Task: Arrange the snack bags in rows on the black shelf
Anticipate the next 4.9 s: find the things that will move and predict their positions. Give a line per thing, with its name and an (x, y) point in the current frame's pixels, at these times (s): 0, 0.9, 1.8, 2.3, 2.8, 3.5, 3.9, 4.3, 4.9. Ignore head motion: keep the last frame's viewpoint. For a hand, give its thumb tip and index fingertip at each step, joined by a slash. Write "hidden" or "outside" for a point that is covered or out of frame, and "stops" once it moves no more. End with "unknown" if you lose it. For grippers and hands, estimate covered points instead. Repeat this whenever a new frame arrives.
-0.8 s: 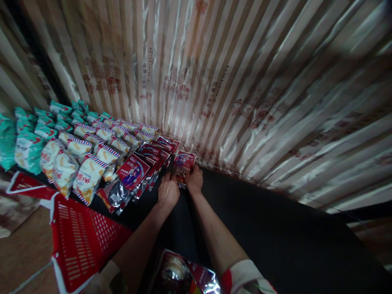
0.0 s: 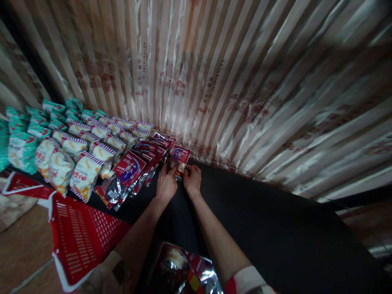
red and silver snack bag: hidden hidden outside outside (196, 257) (183, 192) (182, 172) (179, 165) (181, 164)
left hand: (172, 177)/(175, 168) outside outside outside (176, 279)/(174, 274) (171, 198)/(173, 191) (172, 179)/(171, 169) (168, 173)/(172, 168) (167, 171)/(167, 165)
right hand: (187, 172)/(185, 166) outside outside outside/(238, 285) outside (188, 208)/(187, 206) (186, 184)/(185, 181) (182, 175)/(181, 174) (184, 173)/(183, 173)

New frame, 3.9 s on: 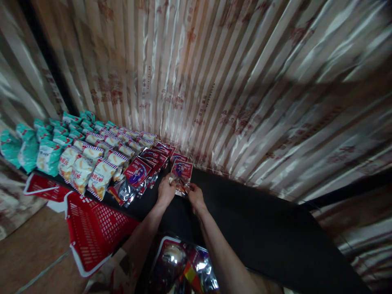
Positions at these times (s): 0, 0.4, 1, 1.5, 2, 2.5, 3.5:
red and silver snack bag: (181, 176) (179, 170) (180, 169) (178, 168) (176, 168) (177, 166) (177, 164)
left hand: (172, 182)/(172, 174) (169, 177)/(173, 173) (169, 175)/(169, 170) (168, 176)/(167, 173) (167, 177)/(167, 174) (173, 181)/(176, 176) (171, 181)/(173, 175)
right hand: (184, 186)/(183, 184) (181, 179)/(180, 178) (182, 177)/(182, 178) (181, 177)/(183, 175) (181, 177)/(181, 174) (179, 178)/(179, 174) (172, 170)/(172, 165)

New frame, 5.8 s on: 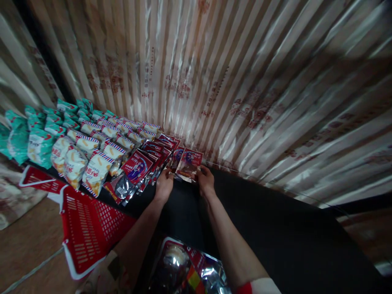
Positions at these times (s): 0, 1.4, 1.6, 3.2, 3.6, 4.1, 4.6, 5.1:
red and silver snack bag: (188, 165) (177, 170) stops
red and silver snack bag: hidden hidden hidden (196, 263) (194, 266) (174, 274) outside (184, 273)
left hand: (170, 174)/(171, 169) (174, 177)/(178, 174) (185, 191)/(192, 187) unknown
right hand: (197, 168)/(198, 163) (188, 182)/(188, 177) (206, 201)/(204, 193) (220, 278)/(220, 270) (218, 275)/(218, 266) (214, 288)/(210, 276) outside outside/(195, 261)

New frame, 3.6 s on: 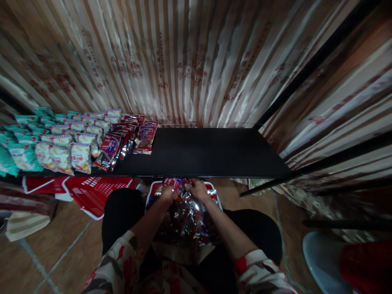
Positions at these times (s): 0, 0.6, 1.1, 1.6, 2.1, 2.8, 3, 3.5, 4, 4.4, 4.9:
red and silver snack bag: (173, 188) (158, 192) (162, 189) (156, 183) (149, 171) (145, 149) (145, 154) (142, 145) (142, 142) (142, 141) (141, 146)
right hand: (187, 185)/(188, 182) (181, 188)/(180, 186) (170, 191)/(169, 190) (160, 183)/(161, 176) (151, 172)/(156, 169) (147, 150)/(151, 143) (148, 151)/(151, 147) (148, 146)/(154, 139) (146, 143)/(151, 138) (147, 143)/(151, 139) (156, 150)/(157, 145)

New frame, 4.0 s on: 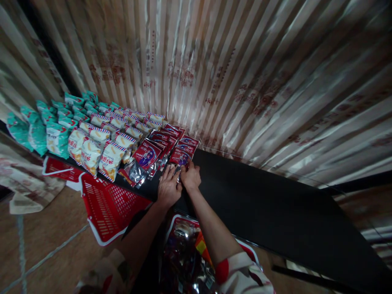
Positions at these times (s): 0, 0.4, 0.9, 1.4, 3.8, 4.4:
red and silver snack bag: hidden hidden hidden hidden (207, 270) (194, 247)
left hand: (178, 184)/(181, 172) (177, 182)/(179, 171) (184, 194)/(192, 189) (200, 280)/(204, 270) unknown
right hand: (184, 166)/(189, 160) (184, 166)/(188, 161) (198, 183)/(198, 175) (237, 256)/(230, 245) outside/(228, 286) (206, 249)/(202, 247)

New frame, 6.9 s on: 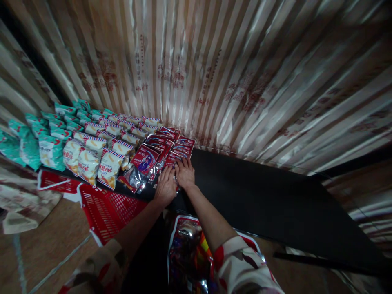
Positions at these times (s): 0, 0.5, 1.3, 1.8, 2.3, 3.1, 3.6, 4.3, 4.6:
red and silver snack bag: (172, 163) (176, 170) (173, 173) stops
red and silver snack bag: hidden hidden outside outside (208, 291) (208, 271) (194, 240) (192, 210) (183, 209)
left hand: (173, 181)/(175, 170) (175, 182)/(177, 170) (195, 291)/(196, 289) (201, 289)/(198, 291) (198, 255)/(198, 255) (199, 236)/(198, 241) (187, 215)/(186, 213) (165, 207)/(166, 202) (173, 217)/(171, 210)
right hand: (176, 165)/(176, 160) (192, 175)/(191, 169) (214, 267)/(207, 258) (219, 268)/(204, 269) (225, 278)/(210, 271) (217, 275)/(210, 267) (204, 238)/(198, 222) (197, 214)/(201, 213) (186, 219)/(191, 216)

